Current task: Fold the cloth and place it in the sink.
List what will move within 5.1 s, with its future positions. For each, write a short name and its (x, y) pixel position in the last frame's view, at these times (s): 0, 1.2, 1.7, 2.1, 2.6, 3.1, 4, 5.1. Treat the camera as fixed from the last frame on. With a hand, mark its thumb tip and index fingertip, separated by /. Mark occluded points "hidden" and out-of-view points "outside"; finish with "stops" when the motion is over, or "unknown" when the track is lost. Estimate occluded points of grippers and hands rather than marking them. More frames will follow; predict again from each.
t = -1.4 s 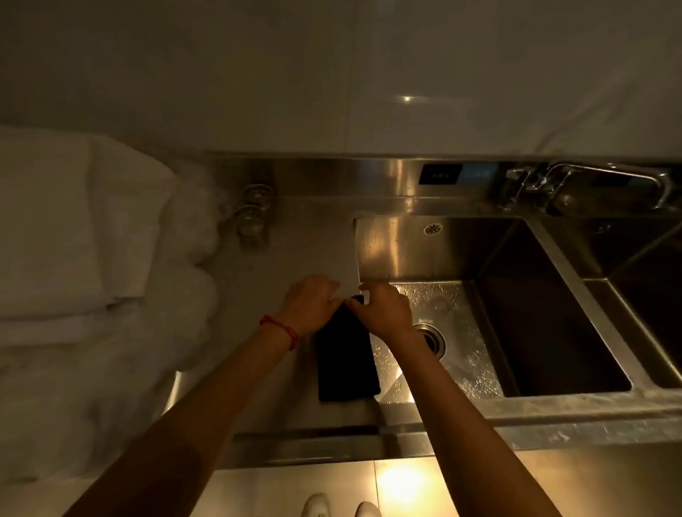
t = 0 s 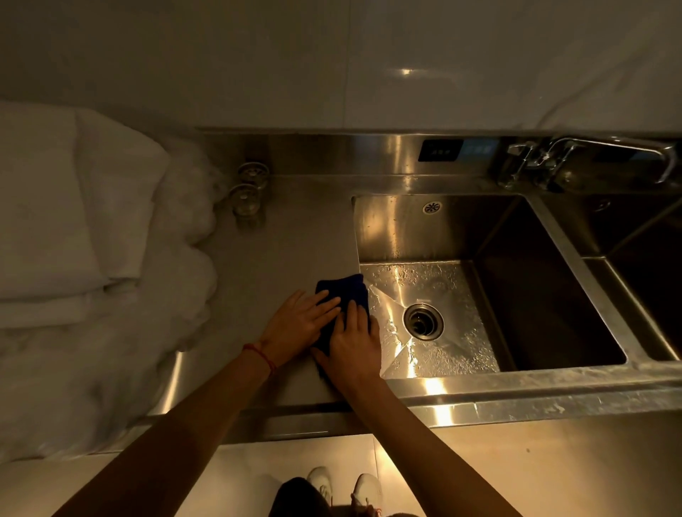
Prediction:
blue cloth: (341, 309) (359, 311) (385, 297) (464, 285) (554, 286) (573, 265) (646, 290) (675, 264)
left hand: (303, 353)/(325, 322) (340, 322)/(360, 297) (368, 309)/(386, 284) (442, 290)/(465, 274) (518, 285)/(550, 269) (578, 246)/(588, 247) (663, 266)/(649, 267) (659, 265)/outside
right hand: (310, 337)/(340, 300) (367, 321)/(372, 302) (393, 322)/(401, 295) (470, 318)/(480, 287) (572, 290)/(570, 274) (597, 253)/(590, 244) (647, 269)/(637, 264) (679, 264)/outside

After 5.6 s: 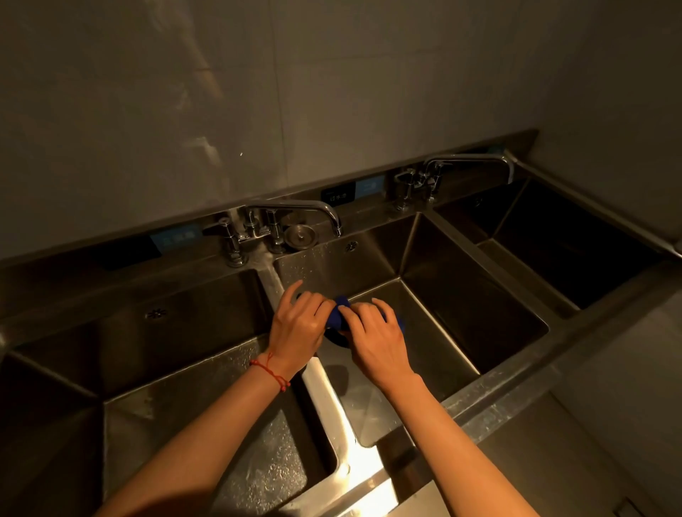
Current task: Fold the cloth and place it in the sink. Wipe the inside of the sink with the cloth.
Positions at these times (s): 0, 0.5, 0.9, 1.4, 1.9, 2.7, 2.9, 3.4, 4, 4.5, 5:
blue cloth: (341, 321) (334, 323) (358, 314) (392, 314) (401, 328) (396, 342) (396, 346) (391, 367) (387, 375) stops
left hand: (319, 328)/(327, 311) (313, 328)/(320, 313) (340, 344)/(348, 306) (371, 329)/(382, 307) (370, 348)/(380, 322) (382, 344)/(382, 331) (387, 341)/(387, 332) (386, 361)/(390, 346) (367, 402)/(373, 378) (385, 378)/(389, 357) (390, 374)/(390, 366)
right hand: (349, 334)/(346, 308) (339, 346)/(342, 315) (361, 327)/(359, 305) (396, 331)/(394, 306) (418, 332)/(426, 320) (453, 336)/(460, 339) (451, 335)/(457, 339) (453, 336)/(457, 339) (454, 335)/(457, 339) (453, 334)/(458, 338) (460, 335)/(469, 335)

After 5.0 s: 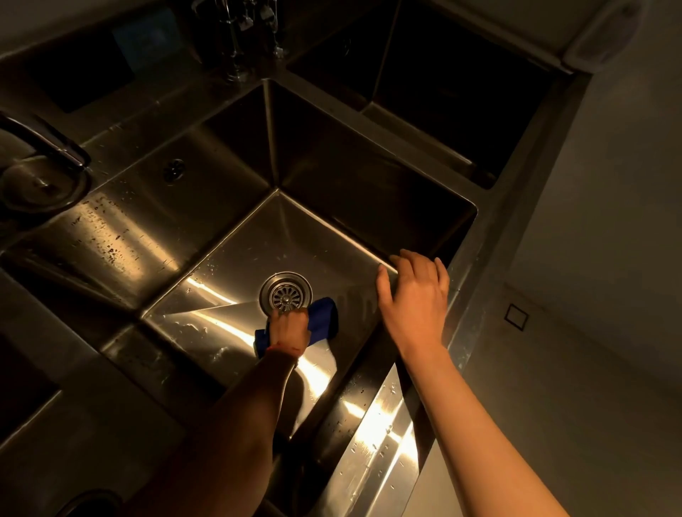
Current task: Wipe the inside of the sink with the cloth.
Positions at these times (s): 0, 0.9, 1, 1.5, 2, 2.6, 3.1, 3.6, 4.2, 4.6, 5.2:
blue cloth: (303, 328) (313, 332) (313, 331) (315, 323) (318, 322) (322, 325) (322, 323) (310, 335) (284, 332) (252, 319) (240, 317)
left hand: (307, 323)/(303, 312) (318, 334)/(321, 305) (320, 345)/(317, 310) (321, 335)/(321, 303) (323, 332)/(323, 303) (327, 335)/(324, 306) (327, 331)/(323, 302) (322, 342)/(308, 315) (296, 333)/(277, 314) (242, 345)/(247, 307) (244, 325)/(244, 294)

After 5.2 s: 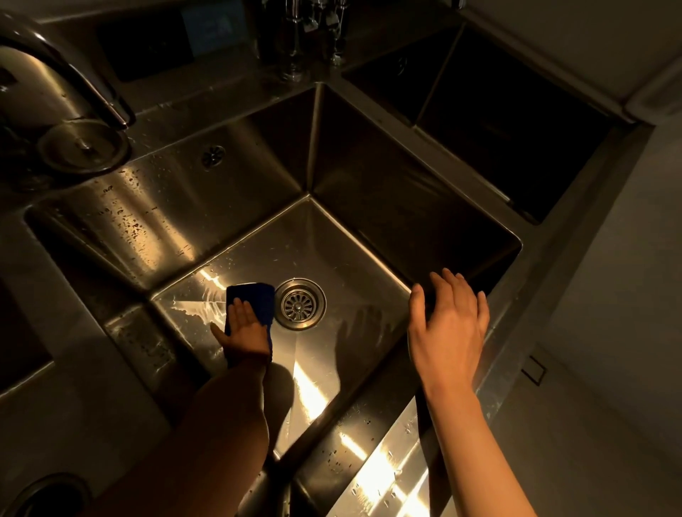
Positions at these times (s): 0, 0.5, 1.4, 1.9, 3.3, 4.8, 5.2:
blue cloth: (249, 317) (245, 304) (255, 282) (238, 292) (295, 266) (312, 264) (290, 259)
left hand: (251, 325)/(258, 294) (253, 304)/(230, 284) (259, 296)/(268, 264) (246, 303)/(244, 272) (295, 284)/(309, 253) (308, 274)/(324, 250) (285, 271)/(300, 243)

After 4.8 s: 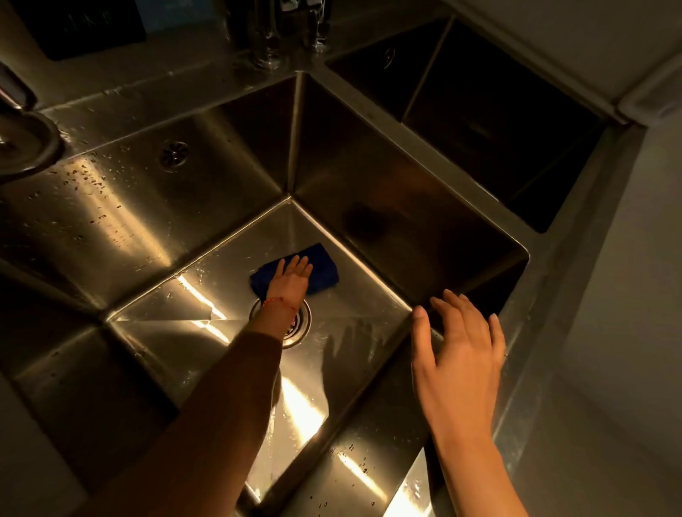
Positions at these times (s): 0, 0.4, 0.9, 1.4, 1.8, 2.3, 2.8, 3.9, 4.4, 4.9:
blue cloth: (295, 274) (270, 268) (247, 266) (243, 266) (240, 269) (238, 267) (233, 258) (212, 272) (220, 293) (222, 283)
left hand: (290, 285)/(308, 257) (265, 281)/(282, 251) (247, 279)/(259, 248) (240, 279)/(253, 248) (240, 284)/(251, 250) (237, 280)/(249, 248) (233, 275)/(243, 241) (216, 288)/(221, 252) (226, 307)/(230, 272) (225, 297)/(233, 261)

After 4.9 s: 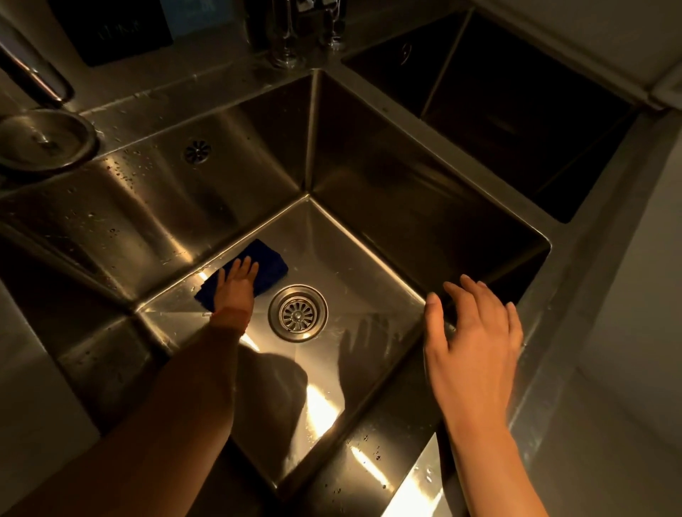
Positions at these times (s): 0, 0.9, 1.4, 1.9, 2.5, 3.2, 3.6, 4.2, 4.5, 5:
blue cloth: (242, 277) (229, 289) (209, 302) (212, 302) (226, 301) (240, 294) (236, 293) (222, 298) (233, 288) (218, 301)
left hand: (245, 291)/(253, 256) (239, 300)/(225, 266) (223, 307)/(199, 284) (230, 299)/(198, 303) (237, 296)/(218, 278) (257, 290)/(232, 271) (254, 289)/(232, 270) (237, 295)/(213, 279) (249, 285)/(229, 266) (233, 299)/(209, 282)

